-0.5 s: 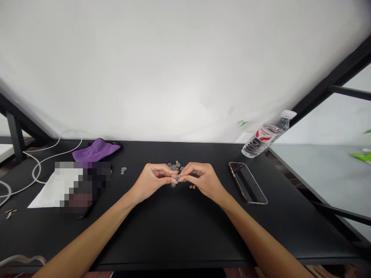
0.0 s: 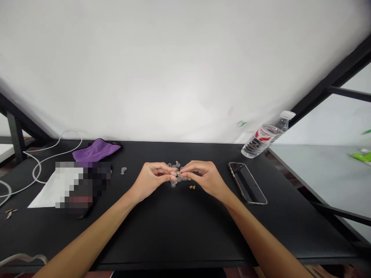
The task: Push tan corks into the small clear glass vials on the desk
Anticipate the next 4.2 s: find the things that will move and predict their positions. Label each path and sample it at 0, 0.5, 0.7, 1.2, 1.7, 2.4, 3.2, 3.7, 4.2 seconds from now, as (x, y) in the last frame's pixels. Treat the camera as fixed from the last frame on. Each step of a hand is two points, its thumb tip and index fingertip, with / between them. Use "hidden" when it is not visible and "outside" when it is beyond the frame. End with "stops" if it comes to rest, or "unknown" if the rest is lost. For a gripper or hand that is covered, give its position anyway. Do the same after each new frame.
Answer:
small clear glass vial: (176, 175) (175, 175) (175, 175) (169, 177) (166, 177) stops
small clear glass vial: (149, 187) (149, 187) (149, 187) (149, 187) (149, 187) (148, 186) (148, 185) (152, 186) (181, 182)
small tan cork: (194, 187) (194, 187) (194, 187) (194, 187) (194, 187) (194, 187) (193, 186) (192, 173) (183, 172)
left hand: (177, 177)/(175, 173) (178, 177)/(176, 175) (178, 177)/(175, 174) (171, 180)/(171, 176) (167, 181)/(166, 175) (170, 179)/(167, 180) (153, 189)/(151, 187) (153, 189)/(152, 185) (184, 184)/(180, 181)
right hand: (182, 175)/(181, 174) (181, 173)/(180, 175) (180, 172)/(181, 175) (187, 161)/(186, 164) (190, 165)/(190, 168) (189, 170)/(191, 174) (195, 192)/(194, 186) (193, 177)/(193, 176) (184, 175)/(184, 173)

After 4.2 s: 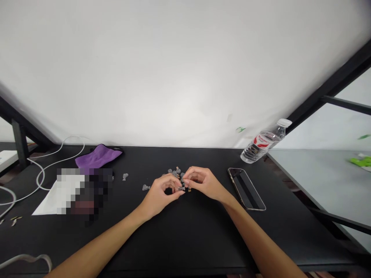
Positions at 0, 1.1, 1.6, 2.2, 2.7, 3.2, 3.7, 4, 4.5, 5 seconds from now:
small clear glass vial: (181, 189) (177, 181) (177, 181) (176, 181) (173, 176) (162, 172) (165, 173) (165, 173) hidden hidden
small clear glass vial: (146, 188) (146, 188) (146, 188) (146, 188) (146, 188) (146, 188) (146, 188) (147, 187) (163, 173) (175, 182)
left hand: (185, 192)/(181, 188) (178, 182)/(179, 177) (179, 182)/(179, 178) (180, 184)/(178, 180) (173, 178)/(174, 173) (163, 172)/(163, 171) (160, 171)/(164, 168) (151, 193)/(149, 185) (165, 176)/(163, 175) (177, 184)/(174, 180)
right hand: (184, 183)/(185, 180) (182, 182)/(182, 179) (181, 179)/(181, 180) (180, 179)/(181, 180) (181, 178)/(179, 172) (187, 171)/(184, 169) (189, 171)/(185, 172) (189, 172)/(186, 175) (191, 193)/(191, 190) (189, 187)/(190, 187)

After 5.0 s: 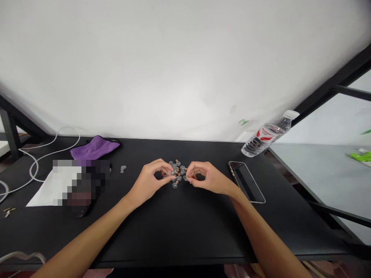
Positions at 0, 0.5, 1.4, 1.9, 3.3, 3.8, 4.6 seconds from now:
pile of small corked glass vials: (177, 171) (177, 171) (177, 171) (177, 171) (174, 178) (176, 180) (168, 177)
small tan cork: (187, 178) (180, 174) (178, 177) (178, 176) hidden hidden hidden
left hand: (176, 176)/(173, 172) (179, 180)/(178, 175) (179, 179)/(177, 180) (178, 177)/(177, 178) (177, 198)/(177, 161) (170, 172)/(175, 162) (165, 164)/(169, 157)
right hand: (188, 179)/(190, 179) (182, 177)/(181, 173) (181, 178)/(178, 180) (178, 175)/(178, 177) (181, 164)/(174, 156) (179, 200)/(180, 167) (161, 188)/(165, 155)

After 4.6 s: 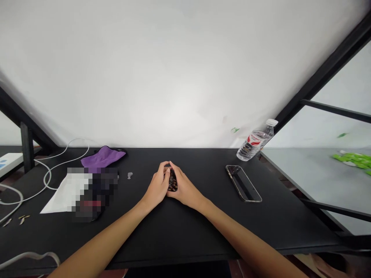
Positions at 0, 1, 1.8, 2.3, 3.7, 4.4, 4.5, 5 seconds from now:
pile of small corked glass vials: (172, 181) (176, 187) stops
small clear glass vial: hidden hidden hidden hidden (181, 177) (181, 177) (183, 180) (188, 191)
small tan cork: hidden hidden hidden hidden (185, 176) (189, 175) (192, 178) (202, 190)
left hand: (170, 168)/(172, 163) (173, 175)/(177, 175) (170, 168)/(173, 170) (175, 172)/(178, 171) (180, 179)/(182, 176) (180, 179)/(183, 180) (183, 182)/(186, 181) (191, 195)/(192, 188)
right hand: (166, 192)/(169, 161) (180, 171)/(176, 165) (186, 185)/(189, 184) (183, 192)/(186, 188) (183, 175)/(187, 181) (189, 172)/(193, 179) (192, 178)/(197, 182) (205, 194)/(203, 190)

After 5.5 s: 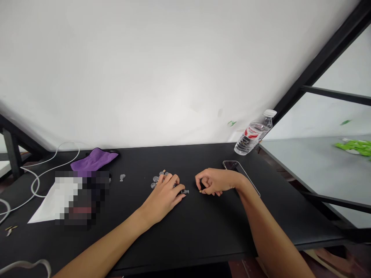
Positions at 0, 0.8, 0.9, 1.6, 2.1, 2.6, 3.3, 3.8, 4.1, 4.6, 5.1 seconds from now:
small clear glass vial: (185, 192) (177, 190) (177, 189) (179, 192) (181, 195) stops
small clear glass vial: hidden hidden hidden hidden (169, 177) (175, 180) (179, 180) (180, 189) stops
small tan cork: hidden hidden hidden hidden hidden (178, 177) (191, 174) (196, 183) (198, 186) (201, 187) (204, 187)
left hand: (184, 193)/(185, 189) (177, 192)/(179, 189) (177, 192)/(179, 190) (178, 192)/(179, 190) (166, 175)/(170, 175) (175, 182)/(177, 181) (178, 183)/(180, 181) (179, 187)/(182, 186) (177, 185)/(182, 185) (169, 179)/(173, 181) (172, 197)/(170, 190)
right hand: (203, 193)/(202, 191) (205, 192)/(205, 190) (206, 193)/(204, 190) (191, 173)/(193, 175) (177, 180)/(174, 177) (178, 176)/(178, 178) (192, 175)/(191, 177) (196, 183)/(196, 184) (194, 182)/(197, 187) (201, 189)/(201, 189) (194, 180)/(198, 182)

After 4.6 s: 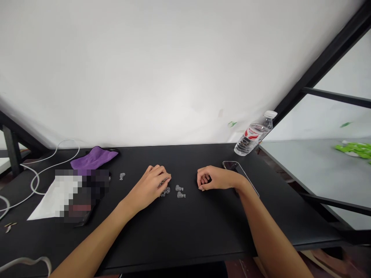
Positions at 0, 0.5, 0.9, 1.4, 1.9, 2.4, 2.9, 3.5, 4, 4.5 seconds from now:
small clear glass vial: hidden hidden (170, 186) (175, 183) (178, 183) (181, 189) stops
small tan cork: hidden hidden hidden (179, 182) (198, 176) (203, 183) stops
small clear glass vial: hidden hidden hidden hidden hidden hidden (167, 179) (172, 179) (174, 179) (175, 181)
small tan cork: hidden hidden hidden hidden hidden hidden (171, 178) (176, 179) (186, 174) (201, 183)
left hand: (168, 179)/(173, 180) (171, 197)/(170, 190) (170, 188)/(174, 187) (174, 185)/(178, 182) (178, 185)/(183, 184) (180, 191)/(187, 192) (166, 176)/(171, 177) (173, 181)/(175, 180) (175, 181)/(175, 179) (176, 181)/(178, 177)
right hand: (200, 189)/(201, 190) (194, 180)/(197, 182) (187, 176)/(189, 180) (178, 179)/(183, 186) (198, 178)/(202, 179) (201, 182)/(203, 183) (198, 175)/(203, 180) (181, 176)/(183, 181) (186, 175)/(189, 179) (203, 183)/(204, 184)

